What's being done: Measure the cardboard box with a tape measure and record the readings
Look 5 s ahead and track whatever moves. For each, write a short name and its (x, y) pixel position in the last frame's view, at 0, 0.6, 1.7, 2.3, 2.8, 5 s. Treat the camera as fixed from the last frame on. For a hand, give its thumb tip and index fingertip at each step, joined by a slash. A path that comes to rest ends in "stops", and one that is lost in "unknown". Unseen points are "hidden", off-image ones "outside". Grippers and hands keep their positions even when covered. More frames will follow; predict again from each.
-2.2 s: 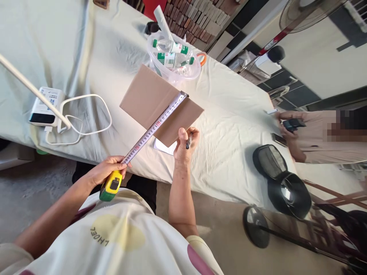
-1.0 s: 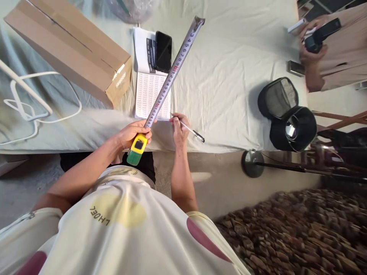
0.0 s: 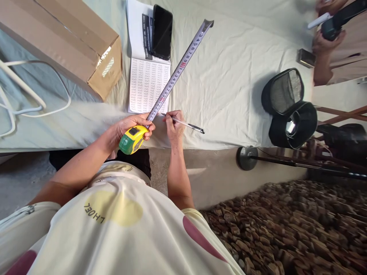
brown cardboard box: (62, 42) (62, 42) (62, 42) (62, 42) (62, 42) (1, 33)
yellow and green tape measure: (133, 139) (132, 139) (131, 138) (131, 138) (131, 138) (62, 188)
ballpoint pen: (185, 124) (184, 123) (184, 123) (184, 124) (184, 124) (119, 105)
left hand: (153, 125)/(158, 119) (154, 127)/(162, 119) (154, 127)/(162, 119) (153, 127)/(163, 118) (153, 126)/(163, 117) (82, 165)/(90, 159)
right hand: (168, 115)/(166, 117) (167, 114)/(165, 118) (168, 115)/(166, 119) (170, 115)/(167, 118) (171, 114)/(168, 117) (98, 101)/(120, 85)

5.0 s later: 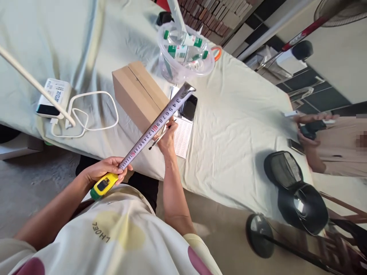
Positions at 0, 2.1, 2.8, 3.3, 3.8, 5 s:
brown cardboard box: (142, 98) (181, 155) (178, 118) (167, 93) (143, 95) (153, 102)
yellow and green tape measure: (104, 186) (92, 149) (117, 179) (115, 174) (121, 175) (164, 168)
ballpoint pen: (159, 138) (229, 185) (210, 164) (196, 141) (167, 146) (200, 170)
left hand: (125, 173)/(130, 170) (116, 137)/(121, 141) (139, 164)/(141, 165) (132, 158)/(131, 158) (138, 162)/(138, 161) (179, 160)/(182, 156)
right hand: (148, 132)/(165, 127) (210, 172)/(214, 158) (199, 145)/(203, 146) (188, 123)/(190, 129) (164, 134)/(169, 129) (187, 157)/(185, 158)

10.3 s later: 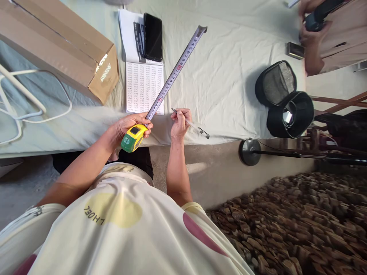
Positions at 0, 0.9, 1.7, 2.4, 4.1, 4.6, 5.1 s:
yellow and green tape measure: (133, 137) (132, 146) (131, 147) (132, 146) (136, 146) (136, 146) (142, 115)
ballpoint pen: (192, 124) (180, 125) (177, 124) (178, 123) (157, 52) (158, 80) (156, 82)
black smartphone: (153, 37) (153, 37) (153, 37) (153, 37) (153, 34) (180, 52) (180, 52)
left hand: (151, 124)/(157, 117) (144, 129)/(146, 128) (144, 131)/(145, 129) (145, 130)/(147, 128) (150, 128)/(152, 129) (151, 129)/(152, 130) (151, 91)/(152, 92)
right hand: (181, 110)/(175, 114) (170, 109)/(169, 111) (168, 110)/(167, 111) (169, 108)/(167, 110) (152, 54)/(161, 46) (154, 65)/(154, 64) unknown

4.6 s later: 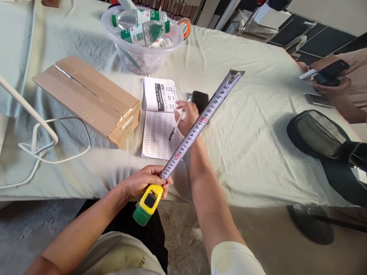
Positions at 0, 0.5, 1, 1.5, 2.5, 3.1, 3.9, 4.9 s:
yellow and green tape measure: (147, 205) (159, 164) (146, 133) (135, 135) (132, 138) (134, 138) (135, 135) (138, 136)
ballpoint pen: (176, 125) (174, 127) (172, 128) (185, 130) (170, 141) (183, 124) (219, 124) (193, 129)
left hand: (169, 182)/(170, 182) (172, 139)/(172, 140) (153, 113)/(155, 107) (145, 116)/(151, 110) (144, 119)/(153, 111) (145, 118)/(153, 111) (145, 116)/(150, 108) (148, 114)/(146, 111)

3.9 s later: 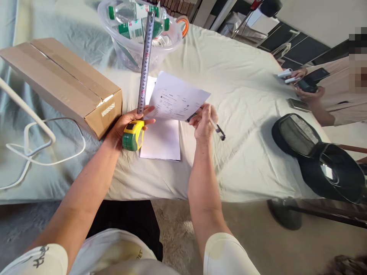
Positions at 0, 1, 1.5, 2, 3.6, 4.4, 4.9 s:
yellow and green tape measure: (133, 135) (137, 136) (138, 138) (138, 138) (143, 139) (142, 137) (141, 131)
ballpoint pen: (214, 125) (189, 129) (188, 123) (183, 125) (183, 122) (171, 127) (169, 128)
left hand: (144, 116)/(148, 108) (147, 114)/(145, 111) (150, 119)/(154, 114) (151, 120)/(151, 117) (152, 120)/(154, 112) (151, 120)/(153, 114) (143, 113)/(140, 111)
right hand: (206, 105)/(197, 107) (181, 106)/(180, 109) (180, 104)/(178, 112) (179, 108)/(181, 115) (180, 109)/(184, 112) (166, 119)/(165, 119) (167, 120)/(166, 118)

